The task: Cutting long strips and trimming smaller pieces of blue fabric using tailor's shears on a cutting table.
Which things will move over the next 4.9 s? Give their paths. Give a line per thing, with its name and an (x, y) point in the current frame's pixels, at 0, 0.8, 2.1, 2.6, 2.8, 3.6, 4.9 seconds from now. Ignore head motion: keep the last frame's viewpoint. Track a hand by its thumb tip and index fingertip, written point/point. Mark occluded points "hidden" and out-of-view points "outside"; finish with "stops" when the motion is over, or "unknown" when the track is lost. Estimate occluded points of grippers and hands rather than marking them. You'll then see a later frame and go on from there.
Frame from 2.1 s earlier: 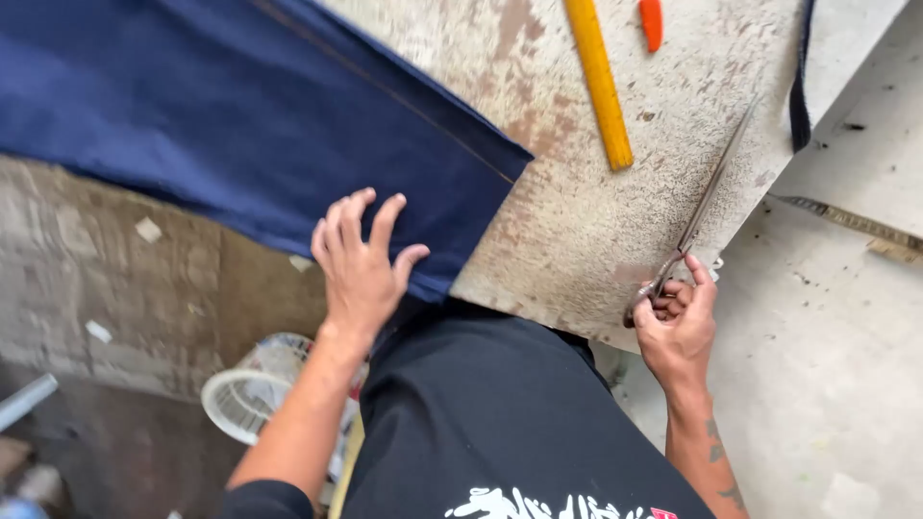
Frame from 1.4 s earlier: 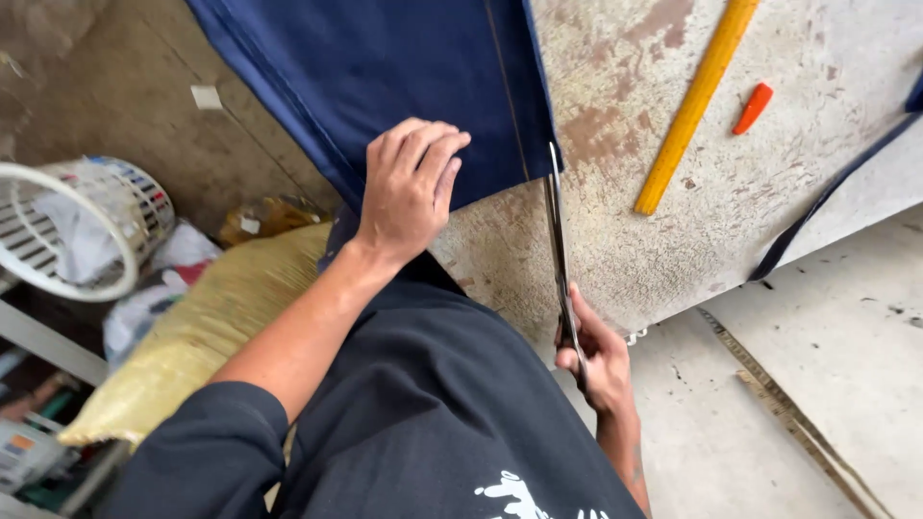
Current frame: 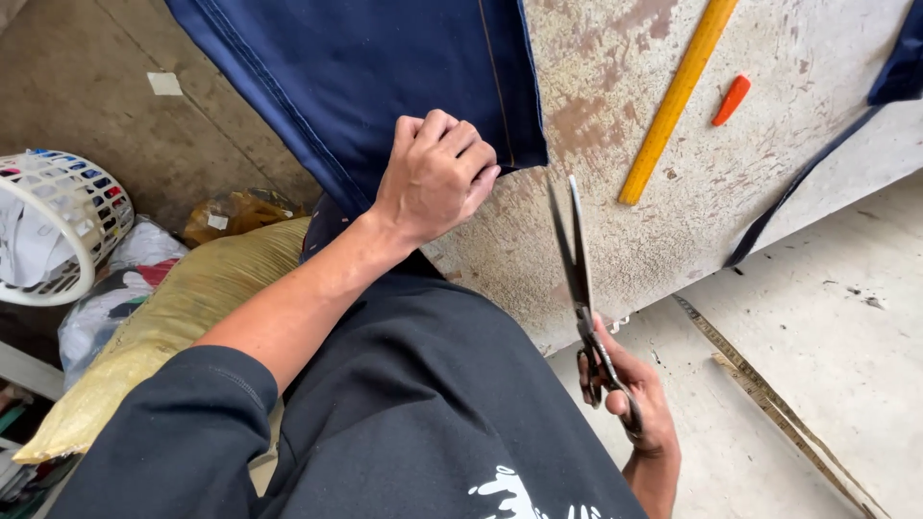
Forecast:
metal tailor's shears: (583, 310) (576, 306) (541, 239) (537, 231) (539, 224) (535, 166) (511, 38)
left hand: (494, 162)/(481, 165) (489, 168)/(478, 175) (462, 103)/(425, 16) (465, 109)/(426, 17) (469, 107)/(427, 16) (482, 125)/(429, 17) unknown
right hand: (622, 402)/(590, 319) (614, 398)/(582, 311) (533, 316)/(554, 241) (524, 308)/(554, 234) (517, 306)/(556, 234) (511, 244)/(552, 174) (479, 127)/(531, 47)

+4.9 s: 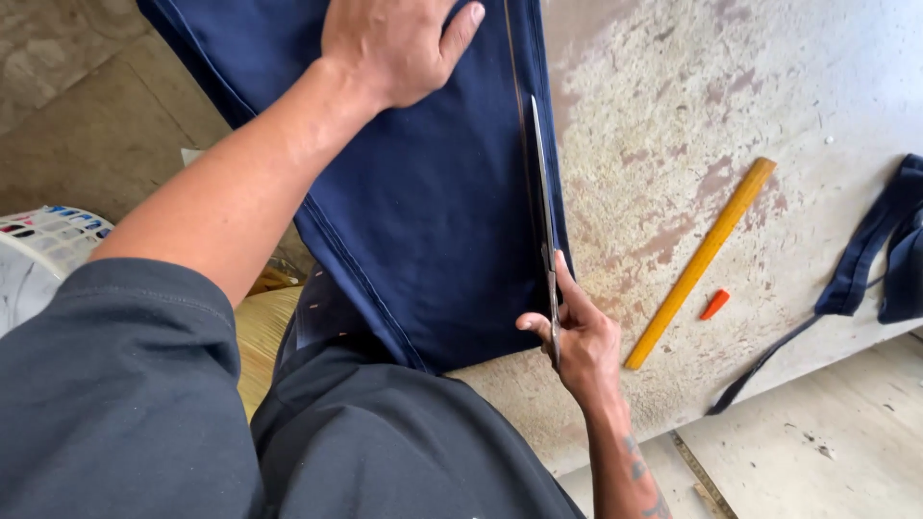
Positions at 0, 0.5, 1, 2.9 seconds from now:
metal tailor's shears: (549, 252) (542, 192) (535, 133) outside
right hand: (520, 319)/(563, 257) (507, 267)/(560, 204) (496, 217)/(554, 152) outside

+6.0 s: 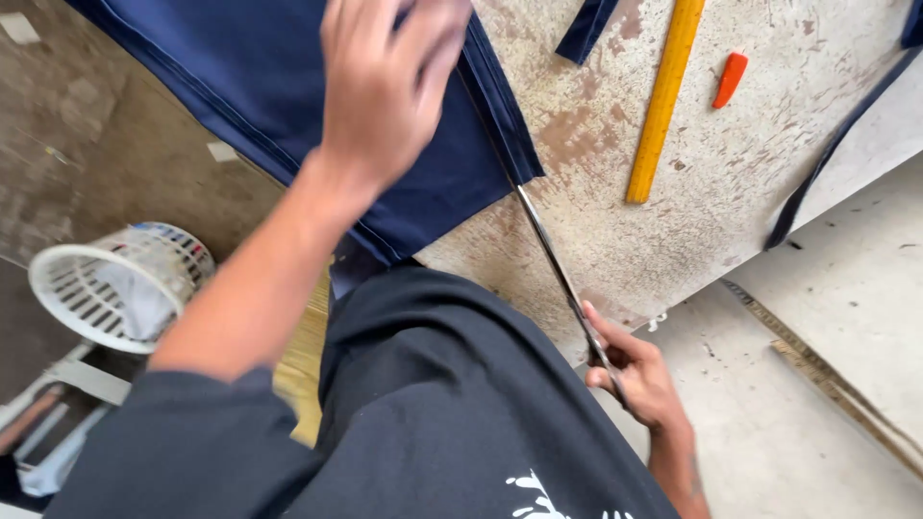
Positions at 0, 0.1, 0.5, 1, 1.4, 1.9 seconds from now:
metal tailor's shears: (573, 300) (567, 293) (551, 269) (559, 263) (538, 220) (516, 173)
right hand: (589, 375)/(587, 309) (583, 362)/(582, 296) (561, 337)/(565, 269) (550, 328)/(574, 264) (532, 297)/(550, 233) (500, 245)/(535, 172)

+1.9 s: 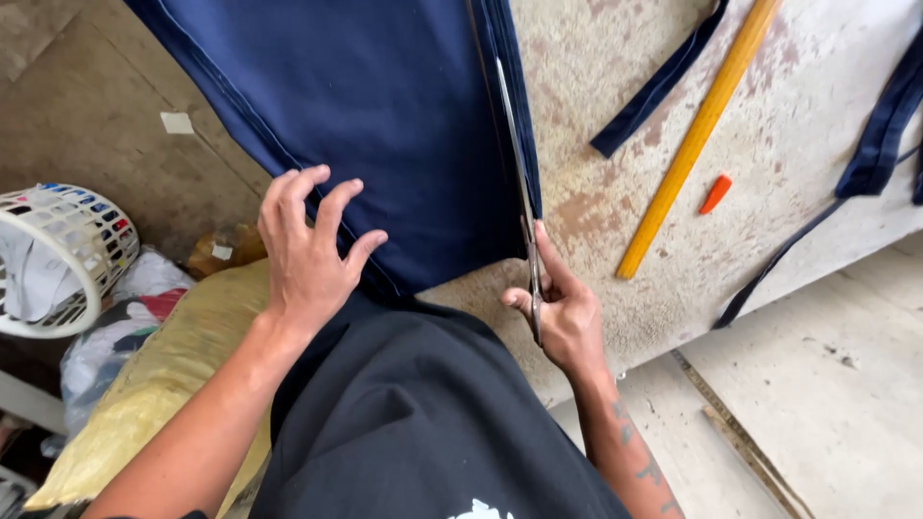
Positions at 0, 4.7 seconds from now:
metal tailor's shears: (528, 228) outside
right hand: (504, 292)/(543, 229) outside

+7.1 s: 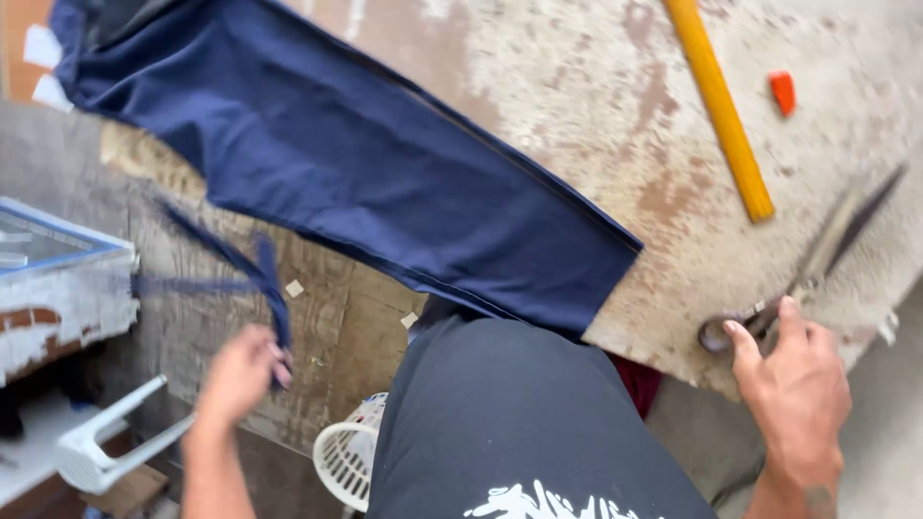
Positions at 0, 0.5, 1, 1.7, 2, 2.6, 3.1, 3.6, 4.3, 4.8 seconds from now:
navy blue trousers: (332, 159) (319, 138) (275, 44) outside outside outside outside (337, 90) (311, 63) (311, 63)
wide blue fabric hem loop: outside outside outside outside outside outside outside (379, 74) (196, 24) (196, 24)
narrow blue fabric hem loop: hidden hidden outside hidden hidden hidden (323, 3) (385, 126) (324, 118) (324, 118)
left hand: (275, 350)/(288, 340) (262, 283)/(253, 266) outside (350, 54)/outside (371, 64)/(368, 10) (524, 157)/(525, 92) (540, 185)/(549, 152) (436, 143)/(430, 87) (297, 95)/(286, 56) (250, 66)/(251, 33)
right hand: (730, 326)/(796, 297) (508, 231)/(538, 172) (484, 118)/(540, 68) (504, 128)/(567, 103) outside unknown

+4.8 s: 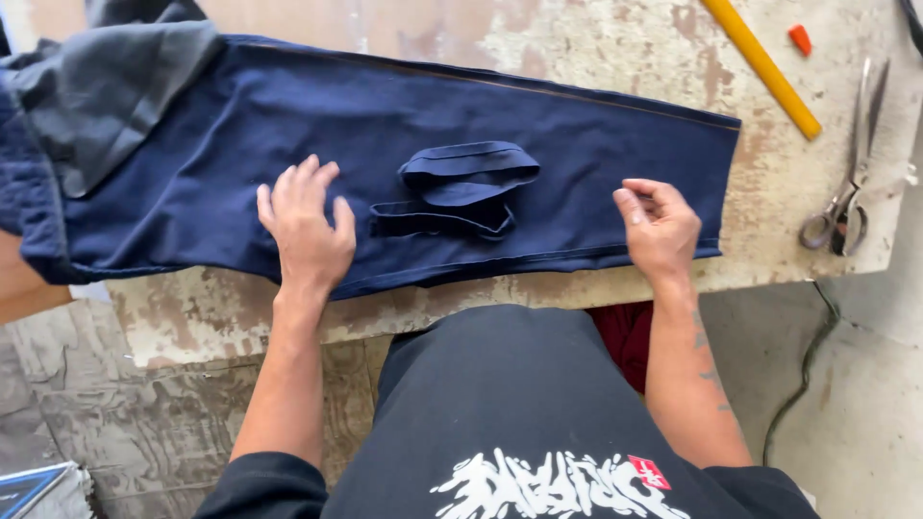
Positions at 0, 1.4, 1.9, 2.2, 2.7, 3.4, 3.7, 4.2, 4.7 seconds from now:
metal tailor's shears: (858, 176) (862, 187) (797, 278) (815, 277) (808, 289) (807, 306) (815, 302) (802, 309) (802, 302)
wide blue fabric hem loop: (469, 170) (667, 200) (707, 217) (706, 219) (708, 231) (716, 229) (717, 233) (707, 236) (710, 237)
left hand: (340, 201)/(336, 167) (665, 229)/(631, 182) (698, 240)/(688, 219) (706, 247)/(698, 234) (697, 252)/(697, 263) (704, 253)/(704, 265) (708, 258)/(706, 273) (696, 261)/(693, 277) (702, 266)/(695, 281)
right hand: (621, 192)/(628, 184) (878, 165)/(860, 163) (731, 253)/(759, 269) (737, 250)/(767, 265) (738, 264)/(749, 280) (733, 275)/(758, 287) (735, 276)/(762, 285) (719, 278)/(745, 288) (722, 277)/(746, 289)

